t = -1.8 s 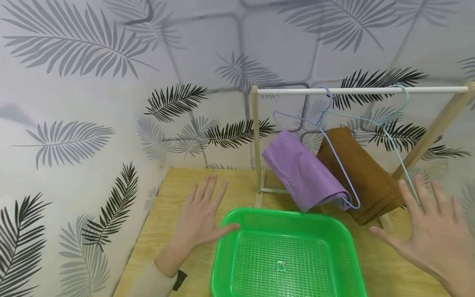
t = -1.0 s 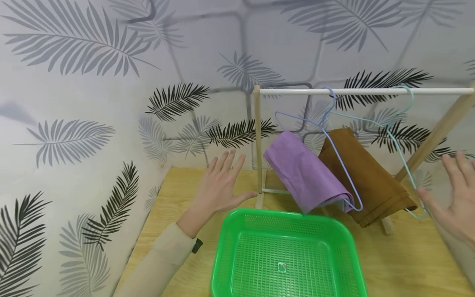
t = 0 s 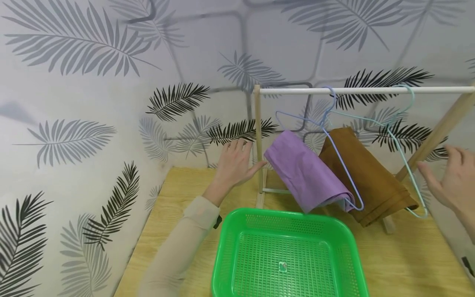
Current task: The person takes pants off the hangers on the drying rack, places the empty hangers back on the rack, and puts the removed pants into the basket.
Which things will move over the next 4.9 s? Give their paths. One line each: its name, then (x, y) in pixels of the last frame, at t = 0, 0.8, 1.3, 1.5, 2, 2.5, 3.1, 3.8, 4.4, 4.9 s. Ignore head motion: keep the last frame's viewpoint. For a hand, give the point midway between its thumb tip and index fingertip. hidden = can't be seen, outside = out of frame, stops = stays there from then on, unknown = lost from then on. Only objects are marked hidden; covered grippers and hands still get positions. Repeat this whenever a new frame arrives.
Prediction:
wooden drying rack: (365, 91) (365, 91) (365, 90) (365, 90) (362, 91) (355, 91) (344, 92) (329, 93) (318, 93) (312, 94)
brown pants: (366, 177) (366, 177) (366, 177) (366, 177) (364, 177) (359, 177) (349, 177) (337, 176) (329, 175) (326, 175)
teal hanger: (388, 127) (388, 127) (388, 127) (388, 127) (385, 127) (379, 128) (370, 129) (356, 129) (346, 129) (341, 129)
left hand: (258, 153) (259, 148) (257, 146) (257, 146) (255, 146) (250, 146) (244, 147) (235, 149) (228, 151) (225, 152)
right hand: (420, 153) (418, 154) (418, 157) (418, 158) (415, 159) (409, 158) (399, 156) (387, 155) (378, 155) (375, 155)

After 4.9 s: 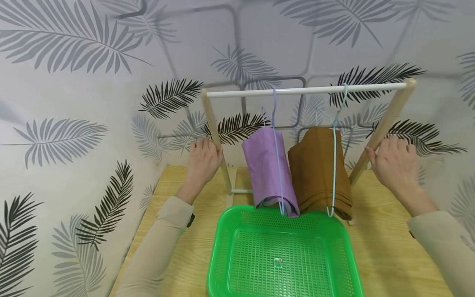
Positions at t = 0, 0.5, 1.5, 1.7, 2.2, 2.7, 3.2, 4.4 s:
right hand: (367, 151) (365, 152) (361, 152) (359, 154) (341, 163) (328, 165) (322, 165) (343, 170)

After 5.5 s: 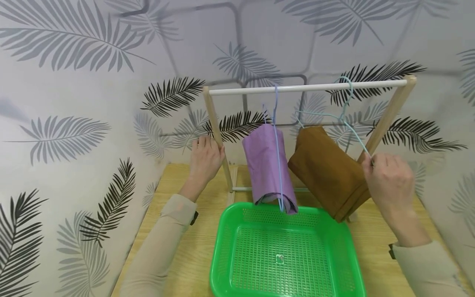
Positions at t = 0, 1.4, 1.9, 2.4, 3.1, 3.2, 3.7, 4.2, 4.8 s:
brown pants: (330, 172) (338, 172) (339, 179) (343, 188) (350, 201) (351, 201) (352, 205) (349, 209) (346, 213)
teal hanger: (343, 120) (359, 113) (363, 121) (369, 132) (377, 144) (379, 144) (383, 149) (381, 153) (378, 158)
left hand: (220, 147) (221, 147) (220, 147) (221, 148) (233, 171) (237, 178) (262, 200) (293, 219) (307, 212)
right hand: (363, 159) (382, 157) (384, 167) (392, 181) (400, 199) (401, 201) (404, 208) (399, 213) (395, 217)

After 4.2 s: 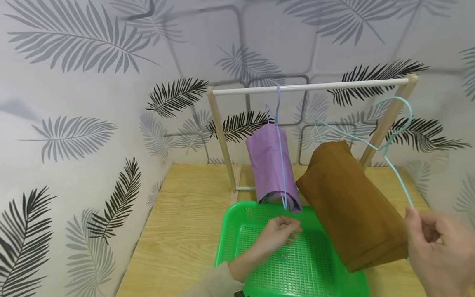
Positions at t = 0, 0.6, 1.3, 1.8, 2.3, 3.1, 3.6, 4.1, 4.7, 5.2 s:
teal hanger: (383, 151) (380, 156) (378, 157) (379, 157) (380, 157) (383, 155) (389, 156) stops
left hand: (295, 217) (310, 210) (316, 199) (318, 193) (319, 194) (320, 197) (321, 195) (318, 190) (323, 185) (325, 185)
right hand: (401, 211) (397, 215) (395, 217) (395, 216) (396, 216) (397, 217) (399, 220) (399, 217) (403, 222) (402, 220)

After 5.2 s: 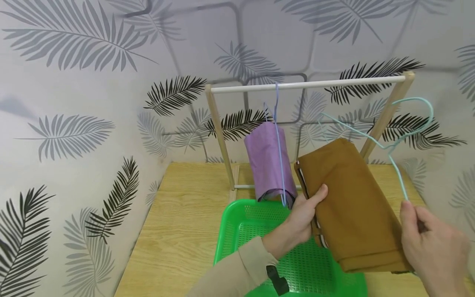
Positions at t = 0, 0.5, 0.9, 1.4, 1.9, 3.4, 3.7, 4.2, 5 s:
brown pants: (350, 207) (347, 200) (342, 194) (345, 194) (342, 195) (309, 239) (304, 241) (296, 243) (292, 237)
teal hanger: (389, 150) (390, 153) (391, 154) (396, 153) (401, 155) stops
left hand: (323, 183) (319, 175) (314, 171) (312, 171) (309, 170) (304, 212) (299, 214) (295, 220) (288, 223)
right hand: (399, 216) (401, 217) (401, 217) (402, 213) (406, 214) stops

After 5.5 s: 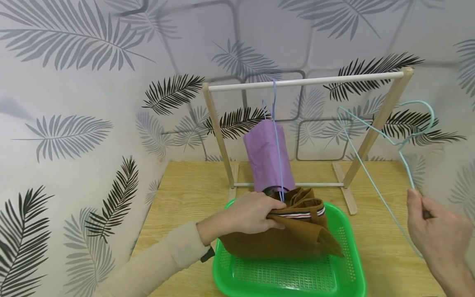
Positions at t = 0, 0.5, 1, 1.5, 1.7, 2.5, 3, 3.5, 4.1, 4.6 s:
brown pants: (286, 231) (293, 226) (295, 236) (289, 250) (288, 251) (287, 257) stops
teal hanger: (399, 147) (398, 147) (397, 147) (396, 148) (395, 149) (393, 150) stops
left hand: (279, 218) (278, 217) (283, 233) (289, 248) (290, 250) (289, 251) (283, 236) (283, 247) (283, 265) (282, 262)
right hand: (404, 206) (403, 206) (404, 207) (402, 206) (401, 206) stops

